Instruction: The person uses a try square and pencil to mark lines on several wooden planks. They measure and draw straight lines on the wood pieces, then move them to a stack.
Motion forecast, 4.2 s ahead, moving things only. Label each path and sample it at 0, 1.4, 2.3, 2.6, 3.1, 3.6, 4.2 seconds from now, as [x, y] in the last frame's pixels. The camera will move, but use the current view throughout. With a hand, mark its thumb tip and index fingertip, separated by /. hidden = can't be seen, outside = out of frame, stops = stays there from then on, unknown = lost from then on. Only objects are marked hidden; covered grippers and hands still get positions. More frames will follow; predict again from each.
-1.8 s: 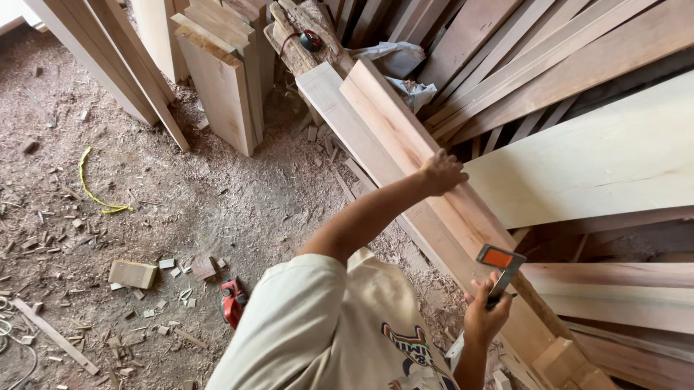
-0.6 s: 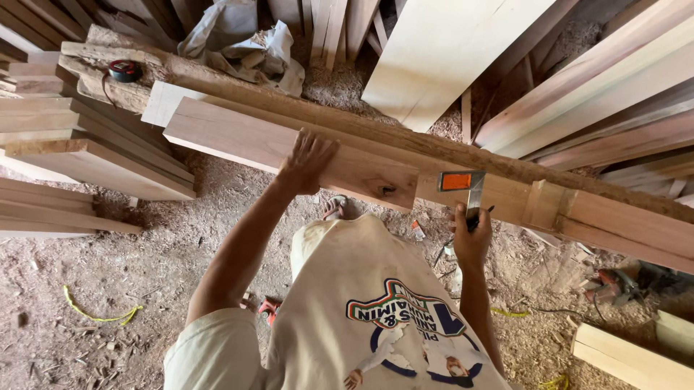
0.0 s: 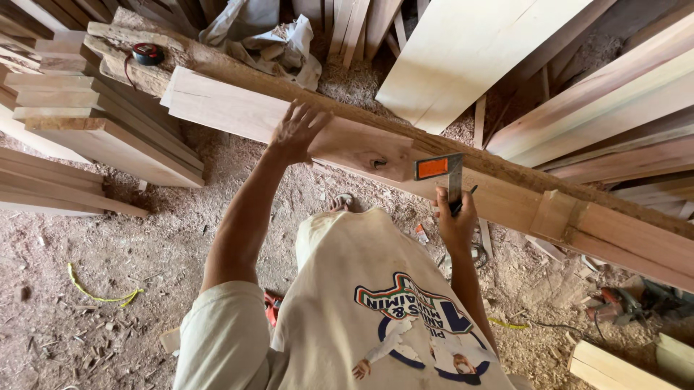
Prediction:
black pencil: [468, 194] [504, 185] [404, 124] [423, 125] [402, 126] [396, 127] [394, 131]
wooden plank with dark knot: [291, 128] [285, 122] [277, 121] [282, 120] [277, 120] [276, 122] [274, 126]
left hand: [314, 168]/[331, 112] [298, 140]/[322, 106] [292, 152]/[309, 99] [289, 151]/[310, 99] [290, 150]/[307, 100] [287, 154]/[301, 105] [283, 158]/[299, 109]
right hand: [440, 191]/[445, 195] [458, 193]/[484, 188] [381, 182]/[393, 123] [386, 181]/[407, 124] [375, 178]/[392, 123] [370, 179]/[382, 124] [369, 179]/[381, 126]

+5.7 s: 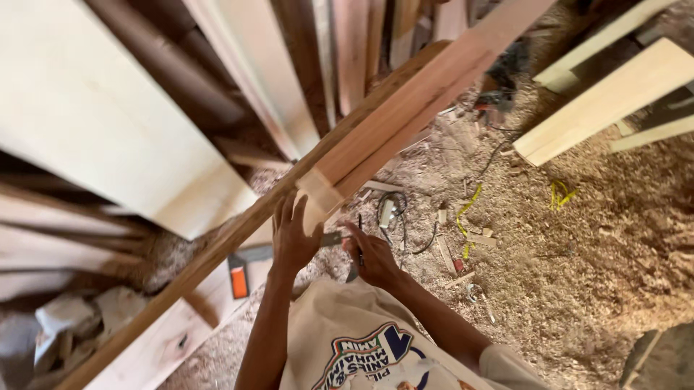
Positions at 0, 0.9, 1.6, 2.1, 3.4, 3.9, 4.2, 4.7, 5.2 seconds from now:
black pencil: [360, 233] [448, 202] hidden hidden hidden hidden hidden hidden [205, 294]
wooden plank with rippled grain: [396, 125] [414, 102] [355, 182] [218, 257] outside outside outside outside outside
left hand: [320, 225]/[302, 196] [352, 196]/[322, 138] [323, 261]/[282, 234] [238, 360]/[212, 349] outside outside outside outside outside
right hand: [349, 246]/[349, 222] [444, 197]/[438, 201] [361, 171]/[363, 180] [254, 239]/[248, 227] [198, 384]/[174, 364] [222, 386]/[187, 388] [238, 349]/[192, 377] [243, 332]/[194, 365] [205, 310]/[177, 295]

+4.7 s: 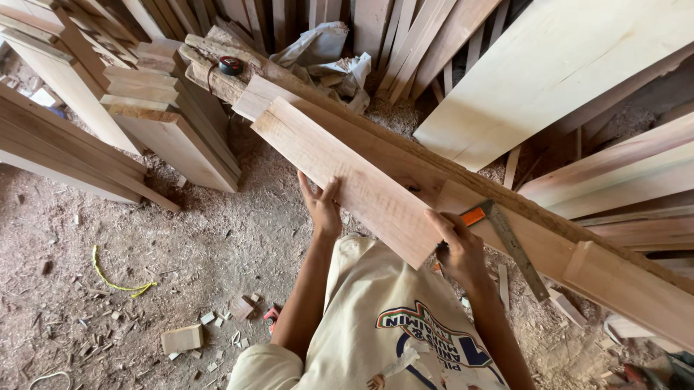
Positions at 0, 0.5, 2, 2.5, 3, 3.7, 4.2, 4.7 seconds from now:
try square with orange handle: [503, 230] [503, 230] [503, 230] [503, 230] [503, 230] [503, 230] [504, 249] [456, 302]
black pencil: hidden [454, 198] [430, 191] [416, 196] [409, 195] [448, 219] hidden hidden
wooden plank with rippled grain: [349, 180] [335, 144] [343, 142] [322, 155] [312, 155] [332, 150] [495, 245] [495, 245]
left hand: [333, 183]/[300, 173] [329, 157]/[299, 152] [328, 159]/[359, 123] [325, 174]/[347, 133] [320, 180]/[343, 136] [338, 164]/[348, 126] [415, 278]/[425, 273] [446, 282]/[446, 272]
right hand: [447, 243]/[433, 212] [440, 199]/[449, 174] [414, 215]/[447, 167] [404, 219]/[422, 170] [396, 219]/[412, 171] [427, 224]/[452, 197] [506, 282]/[531, 272] [441, 338]/[454, 333]

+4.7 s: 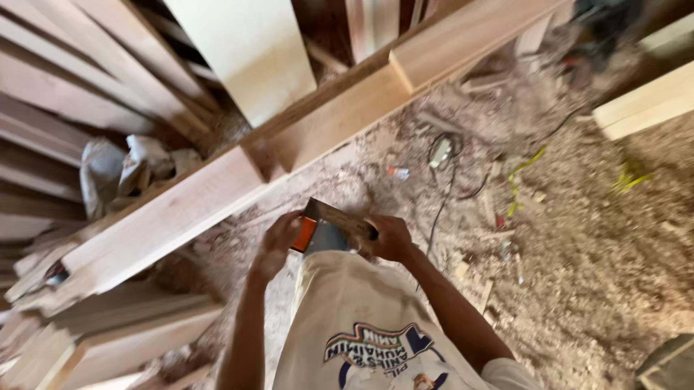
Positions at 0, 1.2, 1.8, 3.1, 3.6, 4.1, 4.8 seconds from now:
try square with orange handle: [331, 216] [313, 165] [306, 162] [311, 168] stops
black pencil: hidden [384, 237] [390, 237] [380, 231] [372, 206] hidden hidden
left hand: [299, 223]/[300, 214] [310, 166]/[303, 163] [300, 160]/[293, 160] [310, 170]/[300, 166] stops
right hand: [362, 239]/[365, 224] [380, 239]/[383, 234] [386, 241]/[387, 236] [378, 237]/[380, 228] [367, 205]/[368, 211] [330, 157]/[324, 147] [333, 161]/[322, 158]

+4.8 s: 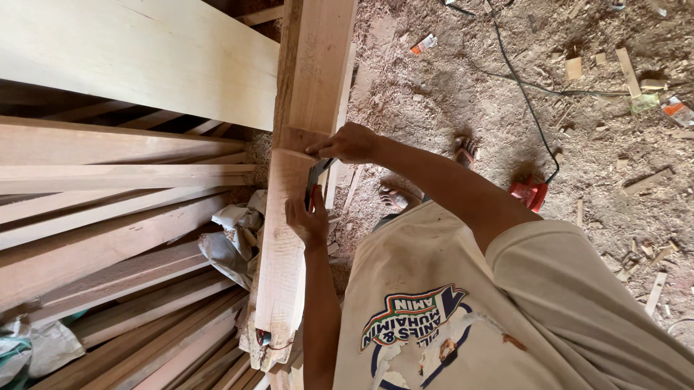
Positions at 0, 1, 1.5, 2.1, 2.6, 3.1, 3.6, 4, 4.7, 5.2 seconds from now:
try square with orange handle: [317, 170] [318, 169] [317, 165] [319, 165] [320, 162] [319, 159] [319, 158] [318, 159] [308, 159] [288, 173]
left hand: [317, 187]/[307, 189] [318, 185]/[307, 187] [318, 181]/[307, 183] [321, 180]/[309, 183] [319, 178]/[308, 181] [319, 178]/[307, 180] [318, 176]/[307, 181] [316, 176]/[306, 182] [305, 176]/[296, 182] [285, 188]/[281, 192]
right hand: [335, 151]/[323, 156] [331, 144]/[327, 154] [334, 145]/[323, 150] [332, 146]/[327, 151] [342, 145]/[317, 148] [341, 141]/[314, 145] [343, 143]/[315, 148] [344, 146]/[316, 147] [398, 159]/[382, 143] [455, 197]/[465, 193]

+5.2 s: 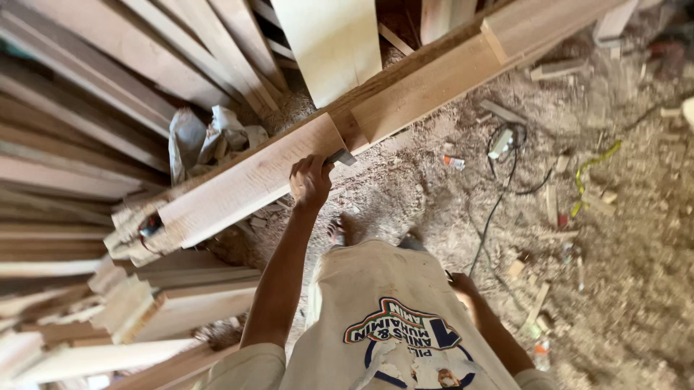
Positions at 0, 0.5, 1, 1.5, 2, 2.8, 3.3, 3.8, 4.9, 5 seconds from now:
try square with orange handle: [338, 157] [396, 207] [432, 99] [397, 112] stops
black pencil: hidden hidden hidden hidden [334, 168] [330, 168] [334, 165] [319, 151] [360, 157] [360, 158]
wooden plank with rippled grain: [252, 177] [252, 177] [252, 177] [252, 177] [252, 192] [248, 193] [250, 195] [251, 195] [262, 192] [262, 191]
left hand: [330, 164]/[324, 165] [381, 212]/[378, 208] [321, 245]/[322, 239] [202, 259]/[199, 258] [191, 252]/[184, 255] [183, 251]/[183, 255] [181, 252]/[182, 254] [181, 254]/[175, 254] [200, 246]/[187, 248] [200, 245]/[194, 250]
right hand: [435, 274]/[443, 278] [419, 218]/[417, 196] [423, 111]/[449, 85] [335, 170]/[332, 153] [333, 162]/[320, 150] [333, 163]/[317, 149] [325, 171]/[325, 139] [329, 175]/[304, 131] [355, 163]/[355, 136] [352, 163]/[355, 137]

